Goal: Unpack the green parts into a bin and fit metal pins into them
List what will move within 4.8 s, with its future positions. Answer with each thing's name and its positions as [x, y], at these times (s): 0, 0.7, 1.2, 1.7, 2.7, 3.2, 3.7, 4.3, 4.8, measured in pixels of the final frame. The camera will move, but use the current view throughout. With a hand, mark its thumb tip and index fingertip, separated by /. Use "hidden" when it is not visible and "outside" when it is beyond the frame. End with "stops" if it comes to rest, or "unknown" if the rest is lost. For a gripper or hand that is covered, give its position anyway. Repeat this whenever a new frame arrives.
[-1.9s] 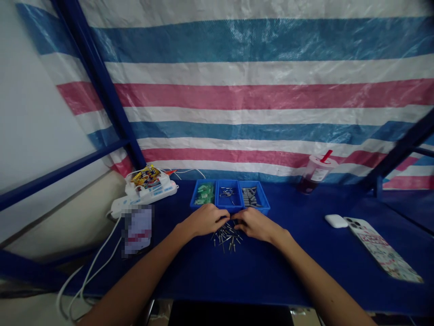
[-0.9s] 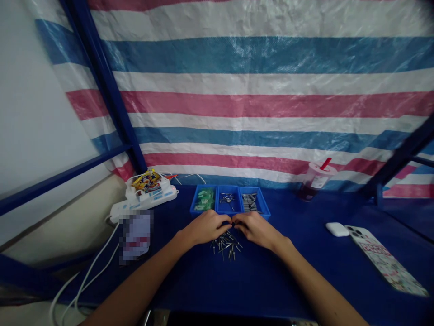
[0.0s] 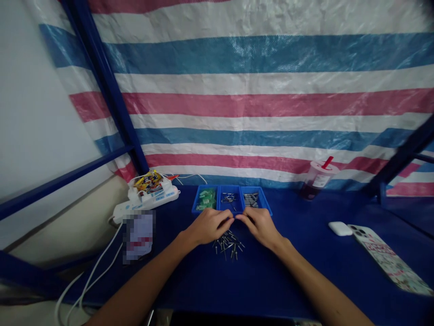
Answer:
right hand: [238, 216]/[245, 224] [237, 217]/[235, 221] [241, 214]/[236, 216] [242, 213]/[238, 214] [240, 214]/[237, 216] [245, 211]/[241, 213] [245, 212]/[240, 214] [243, 213]/[239, 216] [238, 217]/[236, 220]

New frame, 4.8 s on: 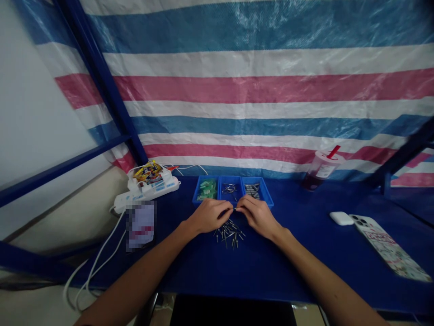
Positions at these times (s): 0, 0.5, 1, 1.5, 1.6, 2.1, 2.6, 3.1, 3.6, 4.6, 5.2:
small metal pin: [235, 209] [234, 210] [234, 207] [241, 197] [251, 192] [253, 191] hidden hidden hidden hidden hidden
left hand: [231, 211]/[232, 213] [232, 212]/[231, 216] [230, 209]/[230, 211] [227, 207]/[229, 209] [229, 212]/[230, 213] [227, 220]/[229, 222] [229, 218]/[230, 218] [227, 206]/[229, 205] [229, 207]/[231, 203] [232, 209]/[233, 208] [231, 207]/[233, 206]
right hand: [239, 208]/[236, 210] [237, 210]/[236, 213] [241, 206]/[237, 209] [250, 197]/[247, 200] [256, 194]/[252, 195] [256, 196]/[253, 195] [246, 194]/[244, 190] [239, 206]/[236, 205] stops

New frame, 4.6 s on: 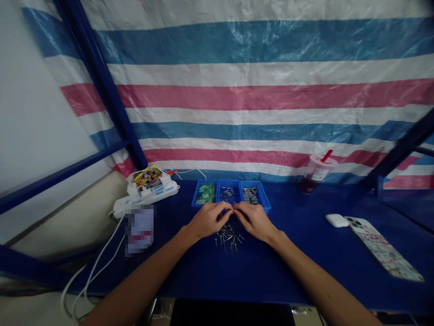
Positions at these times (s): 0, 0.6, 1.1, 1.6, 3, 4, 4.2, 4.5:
right hand: [236, 212]/[231, 212] [237, 210]/[233, 210] [236, 211]/[232, 210] [235, 213]/[232, 216] [238, 211]/[235, 213] [246, 202]/[245, 207] [245, 204]/[244, 208] [240, 208]/[238, 212]

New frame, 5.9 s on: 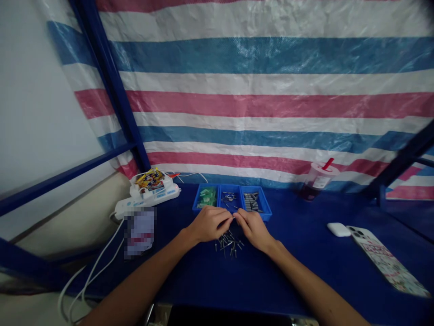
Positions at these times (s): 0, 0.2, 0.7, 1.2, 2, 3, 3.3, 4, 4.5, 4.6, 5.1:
small metal pin: [233, 216] [234, 214] [258, 199] hidden hidden hidden hidden hidden hidden hidden hidden
left hand: [231, 219]/[229, 224] [230, 217]/[230, 219] [230, 220]/[232, 223] [228, 228]/[226, 231] [226, 227]/[227, 229] [232, 226]/[230, 226] [235, 224]/[232, 225] [232, 220]/[232, 222] stops
right hand: [235, 215]/[238, 226] [238, 213]/[236, 219] [260, 201]/[256, 200] [236, 222]/[234, 224] [238, 231]/[236, 235] [237, 226]/[237, 228] [239, 223]/[240, 227] [238, 219]/[234, 221] stops

